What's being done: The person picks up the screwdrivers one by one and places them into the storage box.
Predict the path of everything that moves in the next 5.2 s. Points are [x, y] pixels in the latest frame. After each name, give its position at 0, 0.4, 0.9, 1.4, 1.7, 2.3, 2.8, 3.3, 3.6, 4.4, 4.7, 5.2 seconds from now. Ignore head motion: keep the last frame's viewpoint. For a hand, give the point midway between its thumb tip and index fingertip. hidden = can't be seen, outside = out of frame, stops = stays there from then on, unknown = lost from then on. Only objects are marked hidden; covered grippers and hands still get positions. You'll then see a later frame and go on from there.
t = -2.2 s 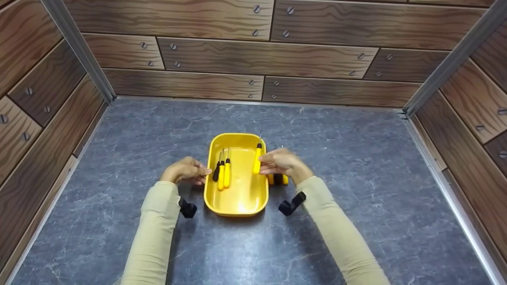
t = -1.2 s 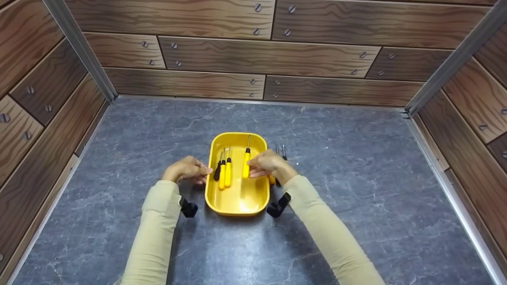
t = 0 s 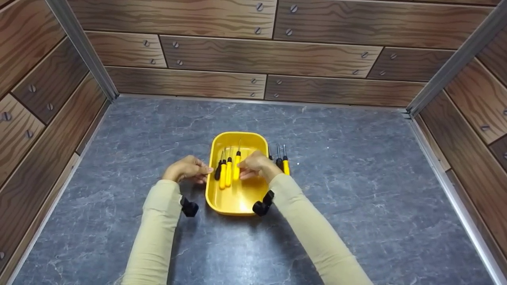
right hand: [245, 170] [244, 170] [245, 171] [243, 173] [244, 172] [245, 171] [245, 170] [245, 170] [244, 171] [250, 171] [255, 169] [260, 167]

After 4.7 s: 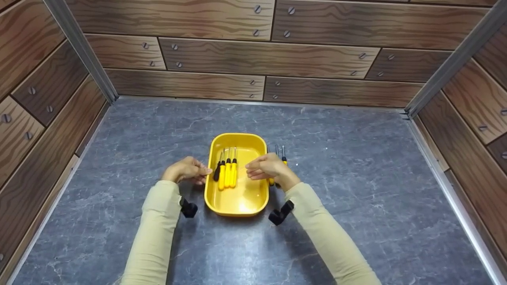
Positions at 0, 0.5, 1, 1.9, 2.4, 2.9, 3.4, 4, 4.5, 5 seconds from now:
right hand: [254, 170] [259, 168] [266, 165] [277, 166] [285, 168] [291, 169] stops

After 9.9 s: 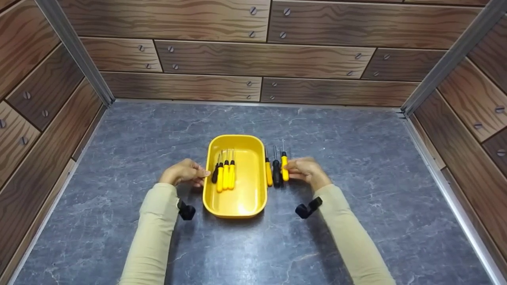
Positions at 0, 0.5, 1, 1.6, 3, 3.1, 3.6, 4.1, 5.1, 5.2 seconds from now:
yellow-handled screwdriver: [284, 164] [281, 162] [279, 162] [275, 160] [261, 159] [259, 159] [253, 160] [250, 161] [242, 164] [241, 165]
right hand: [291, 170] [288, 168] [286, 167] [282, 165] [267, 164] [267, 164] [262, 166] [258, 166] [252, 170] [251, 170]

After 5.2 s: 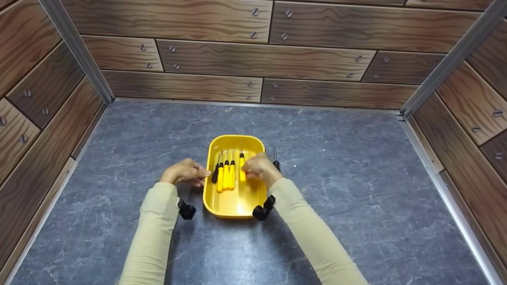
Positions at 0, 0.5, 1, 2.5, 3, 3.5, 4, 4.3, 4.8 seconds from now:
right hand: [251, 170] [250, 172] [249, 175] [247, 171] [246, 169] [249, 169] [253, 170] [255, 169] [265, 166]

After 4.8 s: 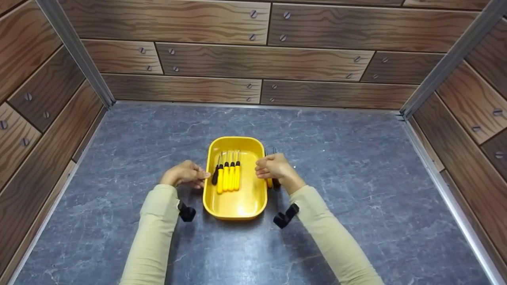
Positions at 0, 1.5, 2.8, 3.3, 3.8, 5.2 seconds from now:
large black-handled screwdriver: [276, 183] [276, 183] [276, 183] [278, 170] [276, 170] [282, 167]
right hand: [264, 167] [279, 170] [285, 175] [282, 176] [282, 178] [286, 175]

